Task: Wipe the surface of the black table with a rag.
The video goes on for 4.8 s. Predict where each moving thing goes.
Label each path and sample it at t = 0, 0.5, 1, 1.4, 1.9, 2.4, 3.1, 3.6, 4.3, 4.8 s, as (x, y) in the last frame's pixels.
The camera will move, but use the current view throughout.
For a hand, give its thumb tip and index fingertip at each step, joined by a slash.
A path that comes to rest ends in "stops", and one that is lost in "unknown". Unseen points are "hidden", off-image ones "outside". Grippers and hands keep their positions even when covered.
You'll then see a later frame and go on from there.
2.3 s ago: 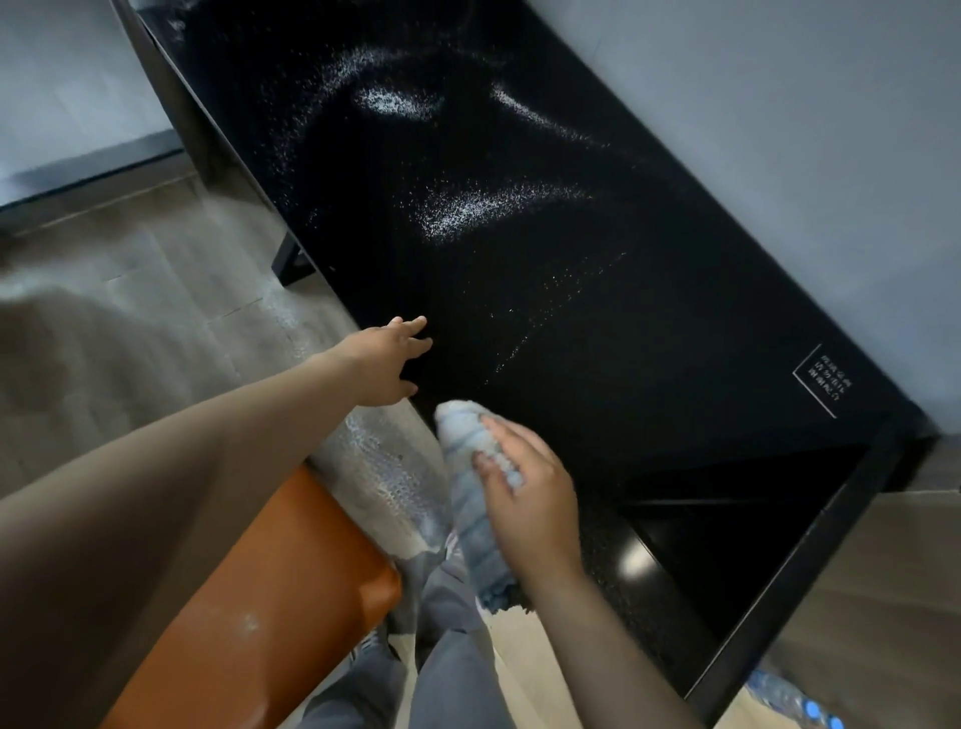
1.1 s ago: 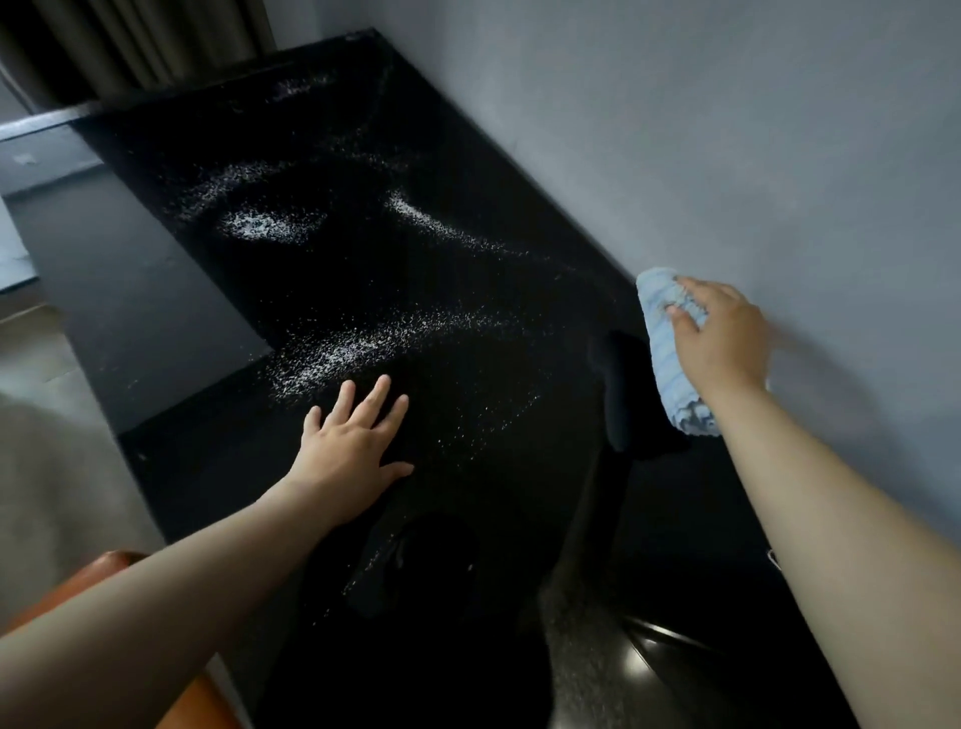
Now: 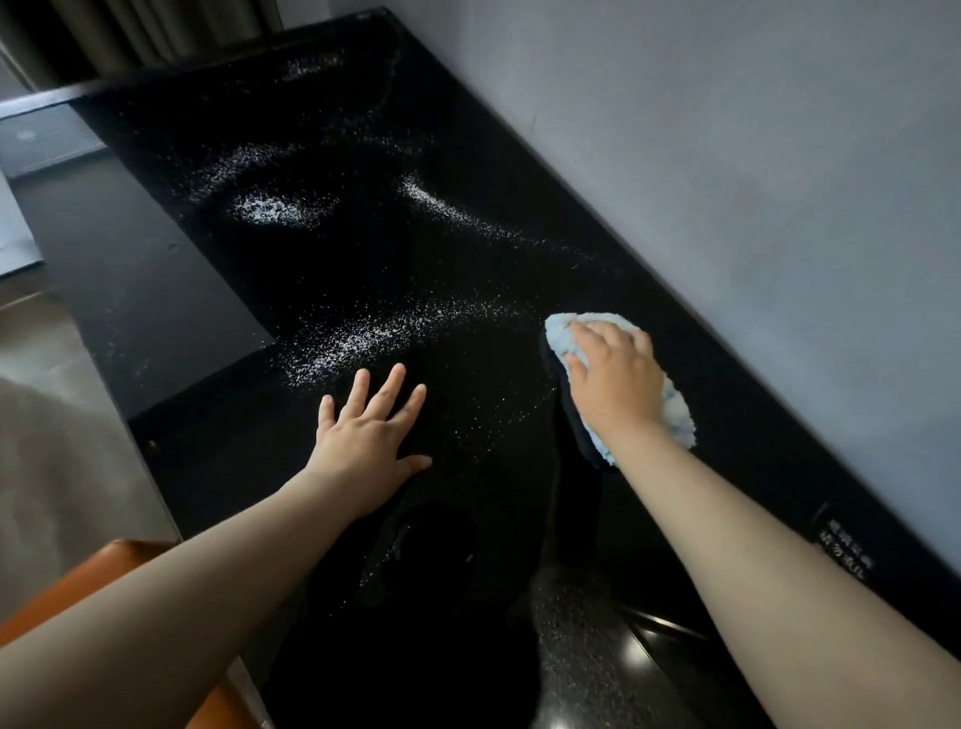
light blue rag: (613, 388) (552, 449) (485, 522) (410, 598) (324, 696) outside (622, 417) (673, 320) (637, 315) (585, 346)
left hand: (432, 453)/(423, 376) (374, 475)/(373, 400) (246, 560)/(241, 462) (221, 576)/(233, 473) (193, 569)/(228, 479) (191, 549)/(231, 475) (386, 462)/(385, 396) (382, 435)/(387, 388) (373, 444)/(365, 429) (387, 432)/(387, 381)
right hand: (576, 352)/(579, 325) (506, 419)/(508, 385) (431, 506)/(434, 466) (346, 584)/(353, 536) (254, 709)/(266, 640) (282, 680)/(287, 614) (617, 358)/(617, 328) (673, 275)/(675, 252) (616, 270)/(612, 254) (554, 302)/(552, 280)

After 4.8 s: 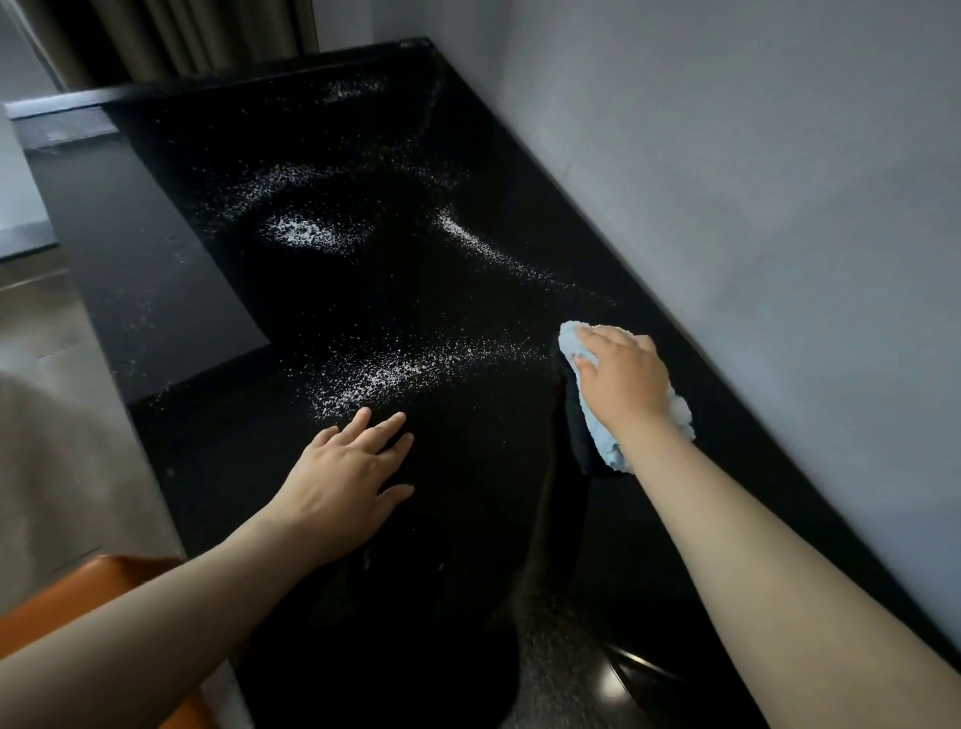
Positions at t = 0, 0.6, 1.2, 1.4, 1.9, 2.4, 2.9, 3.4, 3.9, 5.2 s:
light blue rag: (613, 397) (553, 445) (477, 496) (433, 525) (338, 593) (195, 718) outside outside hidden hidden
left hand: (416, 477)/(416, 420) (281, 503)/(274, 455) (237, 491)/(248, 429) (232, 489)/(248, 426) (194, 484)/(219, 426) (45, 644)/(54, 576) outside outside unknown
right hand: (585, 351)/(583, 328) (512, 404)/(515, 371) (431, 452)/(434, 414) (378, 487)/(383, 446) (271, 583)/(278, 527) (124, 657)/(135, 590) outside outside unknown

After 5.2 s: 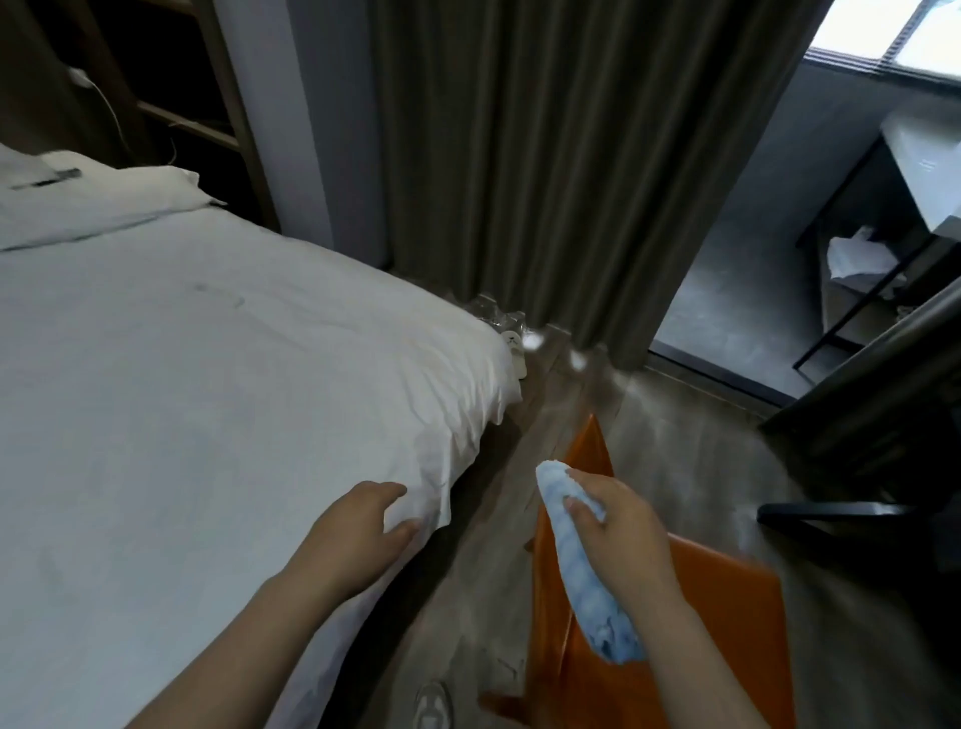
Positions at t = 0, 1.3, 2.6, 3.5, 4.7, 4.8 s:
light blue rag: (584, 564) (650, 327) (853, 321) outside outside outside
left hand: (418, 510)/(406, 475) (576, 269)/(579, 260) (842, 260)/(861, 263) outside outside outside
right hand: (568, 483)/(563, 482) (663, 293)/(666, 284) (897, 306)/(916, 310) outside outside outside

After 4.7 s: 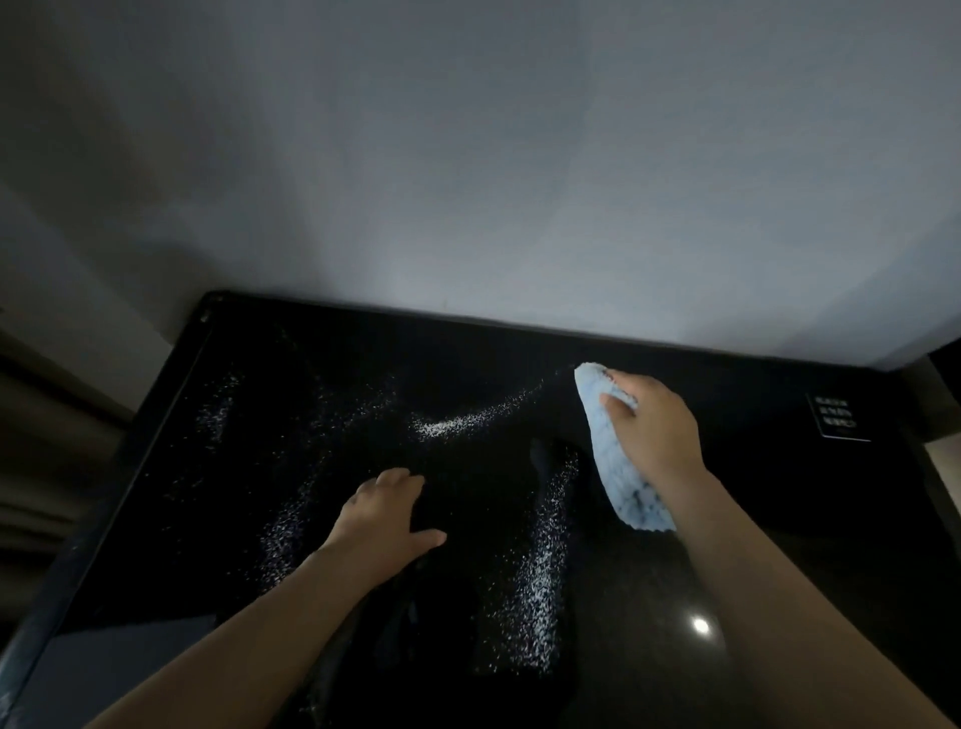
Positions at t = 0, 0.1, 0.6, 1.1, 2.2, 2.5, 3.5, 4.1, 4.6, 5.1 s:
light blue rag: (619, 448) (613, 423) (590, 373) (584, 389) (587, 482) (589, 519) (580, 668) outside outside outside
left hand: (450, 530)/(425, 466) (457, 520)/(429, 454) (454, 533)/(425, 436) (453, 534)/(425, 437) (453, 538)/(428, 438) (450, 537)/(425, 439) (422, 693)/(442, 550) stops
right hand: (608, 394)/(607, 371) (603, 374)/(600, 351) (578, 333)/(575, 323) (565, 353)/(564, 342) (566, 443)/(565, 422) (565, 481)/(565, 458) (558, 617)/(564, 585) outside/(556, 716) outside outside

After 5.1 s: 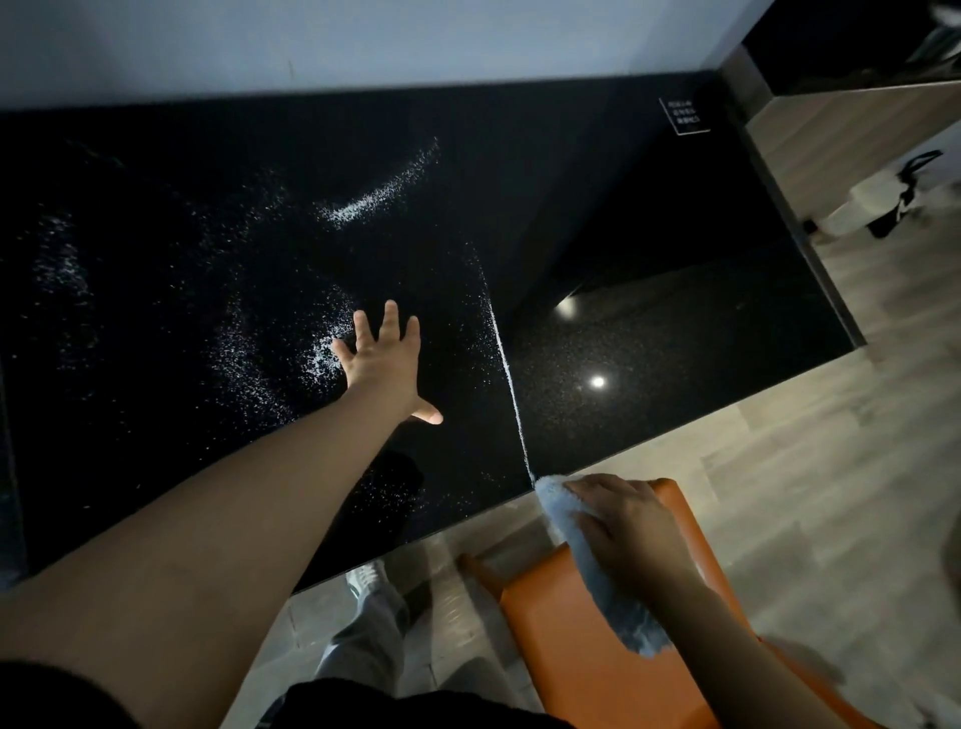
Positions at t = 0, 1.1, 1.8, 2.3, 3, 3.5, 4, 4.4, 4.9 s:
light blue rag: (604, 564) (487, 167) (444, 128) (456, 168) (483, 239) (500, 293) (524, 365) (543, 428) (564, 506)
left hand: (440, 419)/(410, 313) (368, 304)/(304, 221) (365, 313)/(302, 224) (366, 315)/(302, 224) (379, 323)/(314, 236) (380, 419)/(304, 318) (375, 434)/(307, 331) stops
right hand: (586, 515)/(572, 490) (469, 117)/(464, 95) (420, 88)/(415, 72) (429, 131)/(421, 117) (455, 211)/(447, 193) (473, 267)/(466, 245) (500, 341)/(492, 314) (521, 410)/(512, 378) (545, 483)/(531, 447)

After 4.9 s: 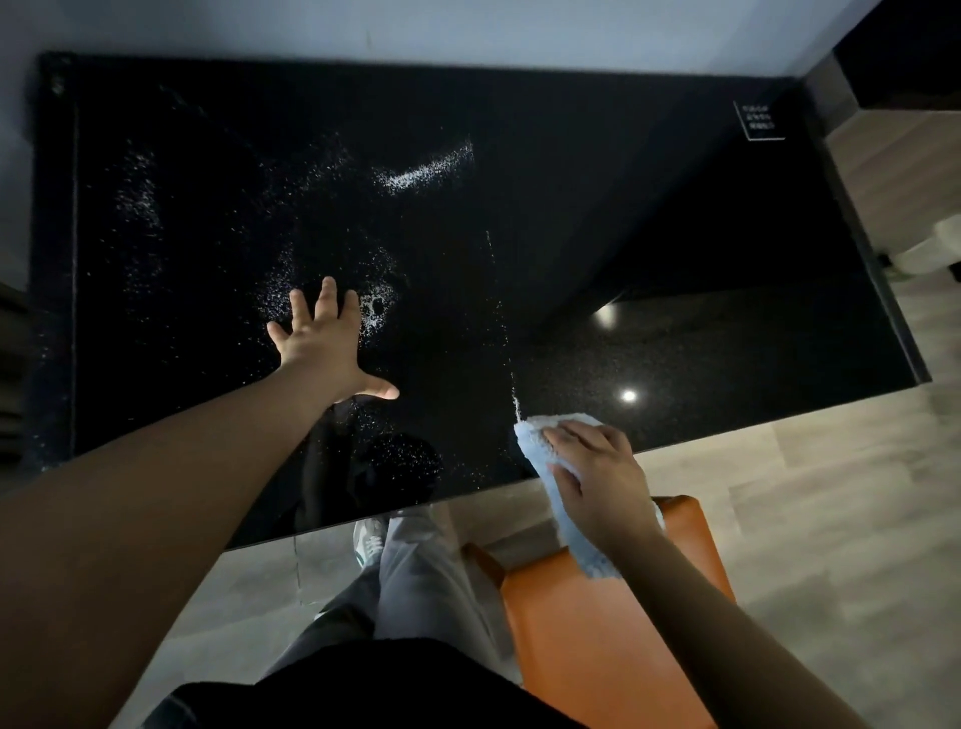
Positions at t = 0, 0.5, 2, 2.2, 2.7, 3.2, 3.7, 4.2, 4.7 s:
light blue rag: (578, 493) (589, 538) (488, 110) (471, 102) (466, 117) (473, 149) (483, 183) (493, 232) (502, 279)
left hand: (399, 398)/(350, 288) (398, 398)/(350, 289) (356, 282)/(287, 192) (356, 283)/(285, 192) (359, 283)/(287, 191) (358, 283)/(288, 191) (358, 283)/(288, 190) (357, 285)/(290, 187) (360, 296)/(307, 201)
right hand: (561, 467)/(551, 430) (577, 502)/(565, 467) (471, 63)/(468, 39) (453, 56)/(449, 35) (445, 77)/(444, 59) (452, 114)/(450, 93) (459, 149)/(457, 129) (474, 204)/(468, 180) (483, 256)/(479, 229)

